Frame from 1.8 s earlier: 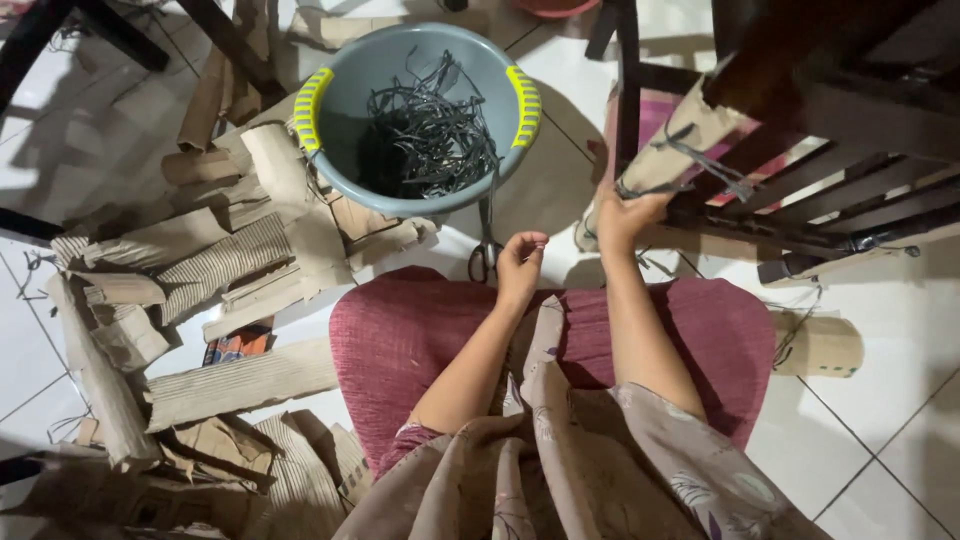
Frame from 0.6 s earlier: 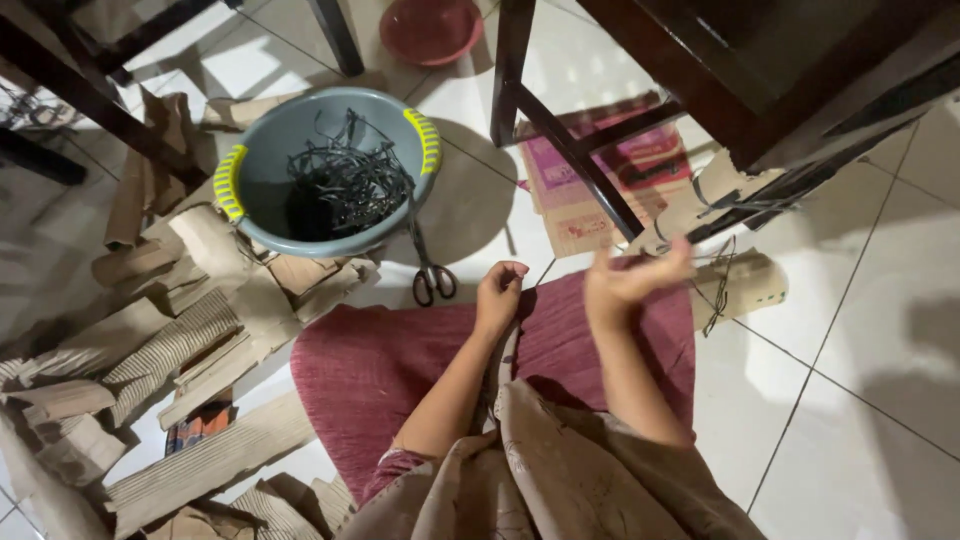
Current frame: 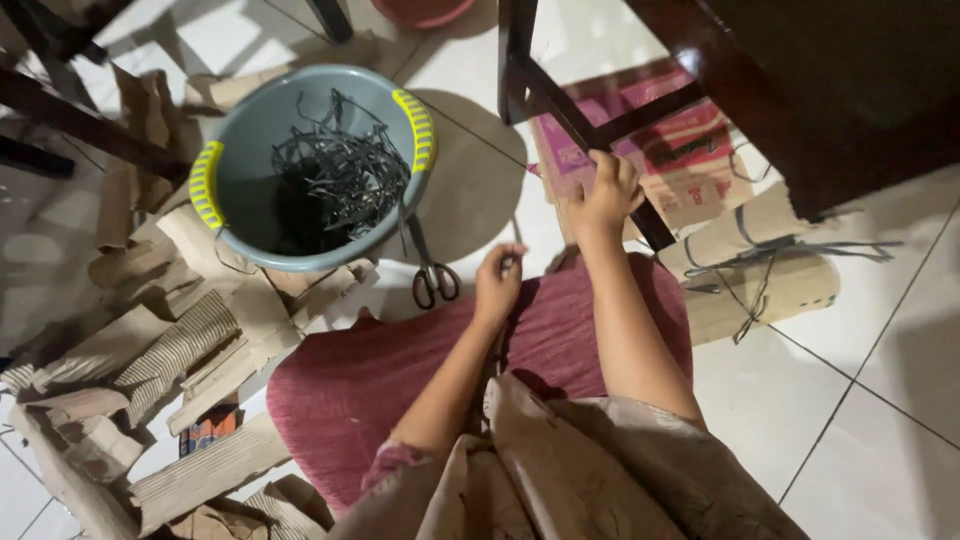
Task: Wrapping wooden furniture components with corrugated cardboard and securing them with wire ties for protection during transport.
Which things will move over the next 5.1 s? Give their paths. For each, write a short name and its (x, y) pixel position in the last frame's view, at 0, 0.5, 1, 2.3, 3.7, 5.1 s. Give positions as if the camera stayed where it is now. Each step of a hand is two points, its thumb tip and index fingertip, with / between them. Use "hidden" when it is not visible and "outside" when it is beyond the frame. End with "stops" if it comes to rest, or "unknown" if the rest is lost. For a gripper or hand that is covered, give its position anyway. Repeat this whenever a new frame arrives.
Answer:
dark wooden chair: (750, 90) (761, 101) (732, 108) (630, 122) stops
corrugated cardboard piece: (258, 315) (258, 315) (258, 315) (258, 315) (258, 315) (396, 292)
dark tie strip: hidden hidden hidden (468, 265) (231, 289) (369, 315)
left hand: (519, 257)/(524, 248) (559, 108)/(579, 98) (536, 152)/(548, 135) (396, 240)/(382, 217) (205, 340)/(200, 318) (308, 347)/(270, 265)
right hand: (577, 191)/(592, 158) (610, 190)/(634, 170) (613, 212)/(623, 184) (453, 257)/(458, 255) (270, 278)/(281, 282) (431, 318)/(429, 233)

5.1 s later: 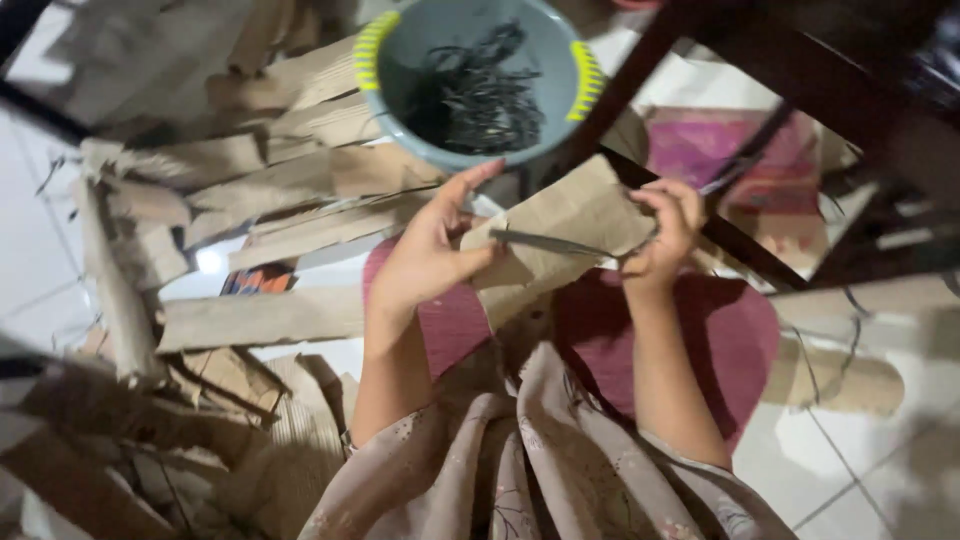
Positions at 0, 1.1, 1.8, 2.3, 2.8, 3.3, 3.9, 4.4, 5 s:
corrugated cardboard piece: (558, 237) (690, 231) (687, 230) (693, 231) (685, 228) (683, 232) (678, 230) (677, 226) (681, 222)
dark tie strip: (562, 245) (728, 235) (685, 252) (676, 210) (665, 235) (668, 225) (644, 229) (646, 232) (658, 233)
left hand: (502, 248)/(503, 156) (698, 210)/(692, 179) (675, 216)/(670, 192) (662, 216)/(670, 172) (662, 223)/(681, 183) (659, 221)/(676, 190) (624, 256)/(624, 221) (657, 255)/(660, 255) (633, 266)/(629, 270)
right hand: (630, 271)/(631, 195) (683, 244)/(721, 206) (755, 241)/(741, 215) (699, 211)/(698, 168) (693, 208)/(687, 203) (659, 222)/(673, 198) (638, 239)/(661, 200) (641, 232)/(665, 208) (672, 224)/(683, 205)

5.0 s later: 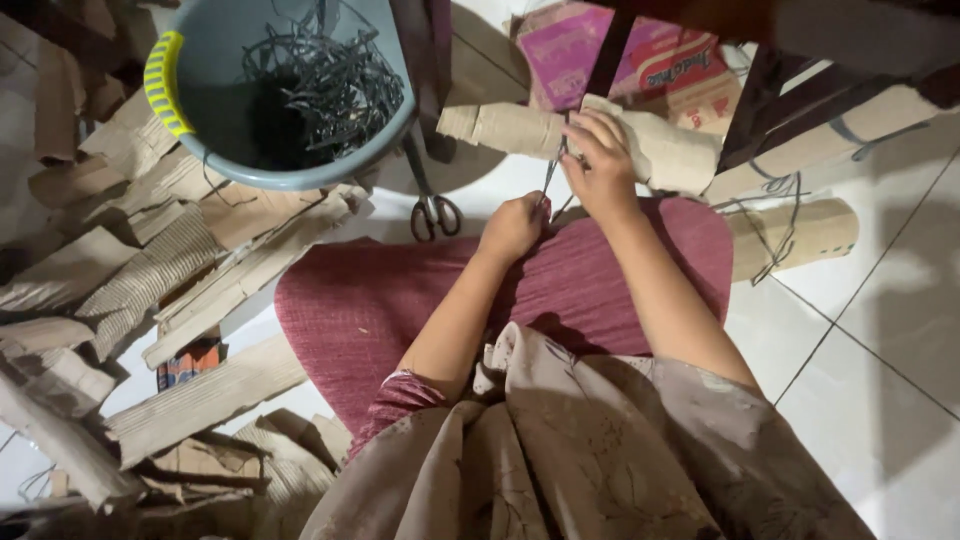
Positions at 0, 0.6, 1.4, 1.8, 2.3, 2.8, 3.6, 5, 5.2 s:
corrugated cardboard piece: (579, 139) (578, 140) (590, 131) (586, 137) (584, 134) (576, 121) (576, 111) stops
dark tie strip: (554, 165) (554, 164) (581, 168) (570, 174) (567, 167) (558, 153) (585, 121) (553, 92) (549, 94)
left hand: (544, 206)/(545, 210) (549, 213)/(545, 215) (577, 135)/(574, 137) (564, 147)/(554, 131) (556, 144)/(554, 140) (558, 131)/(555, 122) (564, 103)/(559, 105) (542, 121)/(546, 72) (550, 99)/(546, 64)
right hand: (561, 152)/(561, 129) (544, 157)/(545, 150) (564, 150)/(565, 146) (565, 133)/(572, 150) (567, 131)/(572, 150) (556, 114)/(564, 133) (556, 129)/(587, 87) (559, 113)/(555, 112) (559, 119)/(555, 116)

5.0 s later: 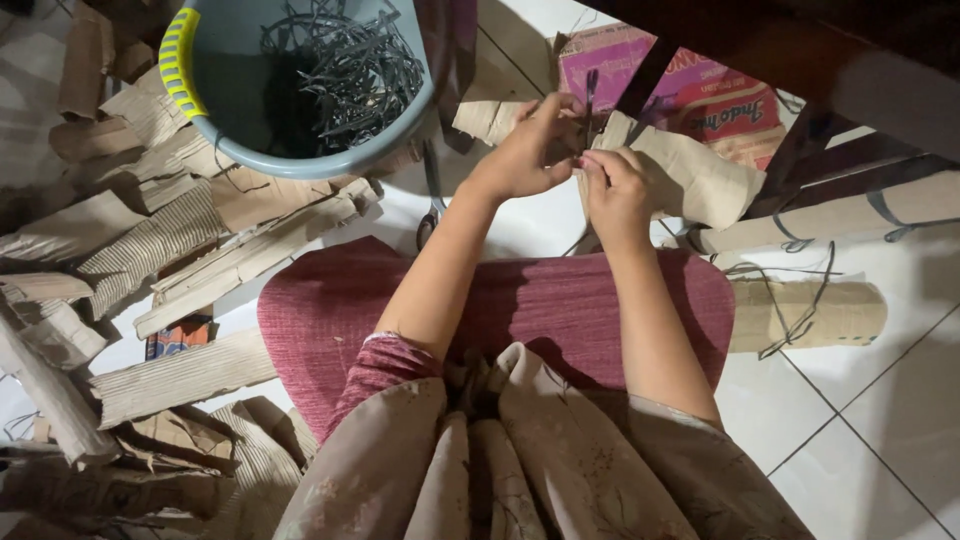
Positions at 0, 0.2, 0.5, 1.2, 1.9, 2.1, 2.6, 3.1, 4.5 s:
dark tie strip: (586, 135) (582, 136) (590, 143) (593, 157) (590, 150) (594, 141) (588, 127) (594, 136) (604, 130)
left hand: (569, 163)/(581, 115) (582, 142)/(583, 107) (557, 158)/(584, 157) (571, 106)/(564, 112) (595, 94)/(574, 109) (607, 91)/(583, 108) (577, 132)/(560, 114) (600, 138)/(593, 130) (595, 133)/(580, 149)
right hand: (589, 157)/(585, 155) (589, 161)/(585, 158) (595, 162)/(589, 162) (606, 211)/(581, 208) (598, 169)/(604, 195) (593, 150)/(603, 181) (593, 142)/(602, 179) (595, 160)/(591, 177) (604, 142)/(612, 137)

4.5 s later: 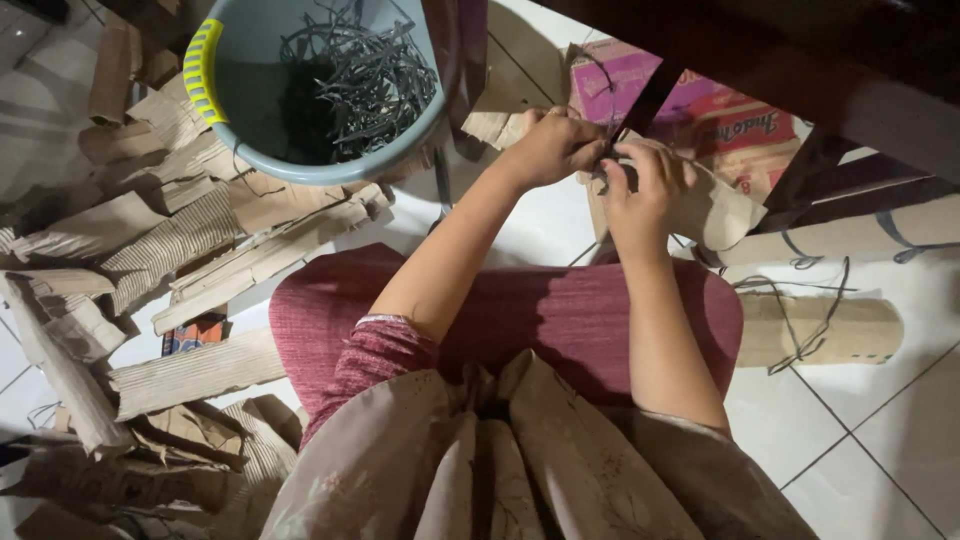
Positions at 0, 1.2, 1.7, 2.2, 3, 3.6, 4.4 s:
gray basin with yellow handles: (321, 69) (321, 69) (321, 69) (321, 69) (316, 65) (189, 177) (186, 185)
left hand: (600, 146)/(585, 161) (602, 165)/(604, 161) (578, 155)/(578, 150) (430, 188)/(430, 178) (325, 159)/(293, 152) (247, 272)/(227, 271) (439, 212)/(396, 150)
right hand: (608, 156)/(616, 151) (613, 158)/(605, 154) (635, 162)/(628, 166) (502, 197)/(499, 192) (345, 193)/(351, 156) (273, 264)/(270, 247) (457, 200)/(461, 197)

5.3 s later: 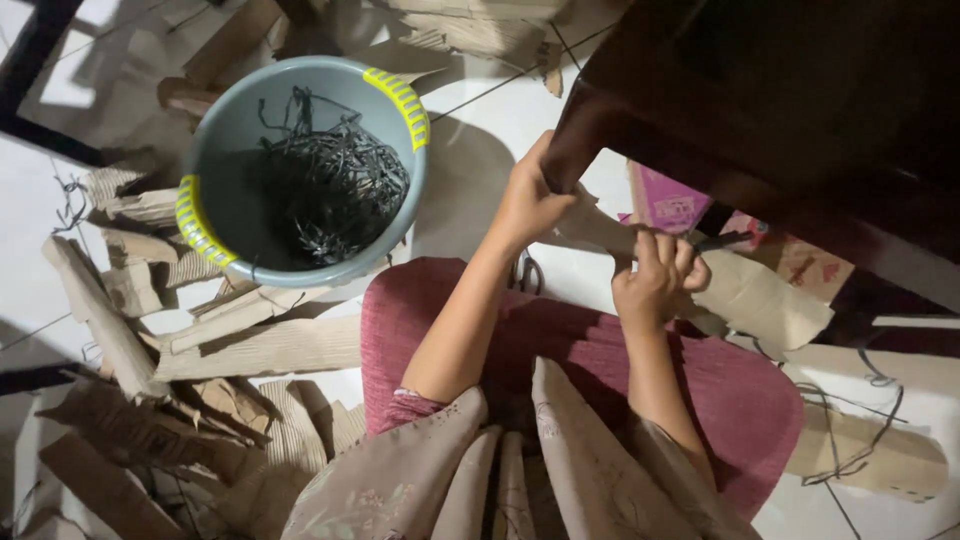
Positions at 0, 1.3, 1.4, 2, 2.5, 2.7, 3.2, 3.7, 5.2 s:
dark wooden chair: (780, 135) (612, 111) (619, 103) (593, 148) (431, 226) stops
corrugated cardboard piece: (690, 270) (583, 199) (585, 196) (580, 228) (575, 235) stops
dark tie strip: hidden hidden hidden hidden hidden hidden (284, 302) (297, 289) (290, 282)
left hand: (567, 197)/(577, 150) (440, 189)/(420, 155) (437, 189)/(418, 142) (450, 268)/(416, 223) (271, 314)/(234, 297) (272, 298)/(237, 285) (262, 307)/(263, 294) (279, 310)/(269, 290) (289, 292)/(267, 272)
right hand: (636, 265)/(638, 231) (524, 211)/(516, 193) (522, 212)/(518, 194) (500, 256)/(495, 222) (312, 326)/(319, 314) (309, 286)/(283, 246) (313, 314)/(305, 312) (318, 284)/(311, 272) (313, 298)/(310, 282)

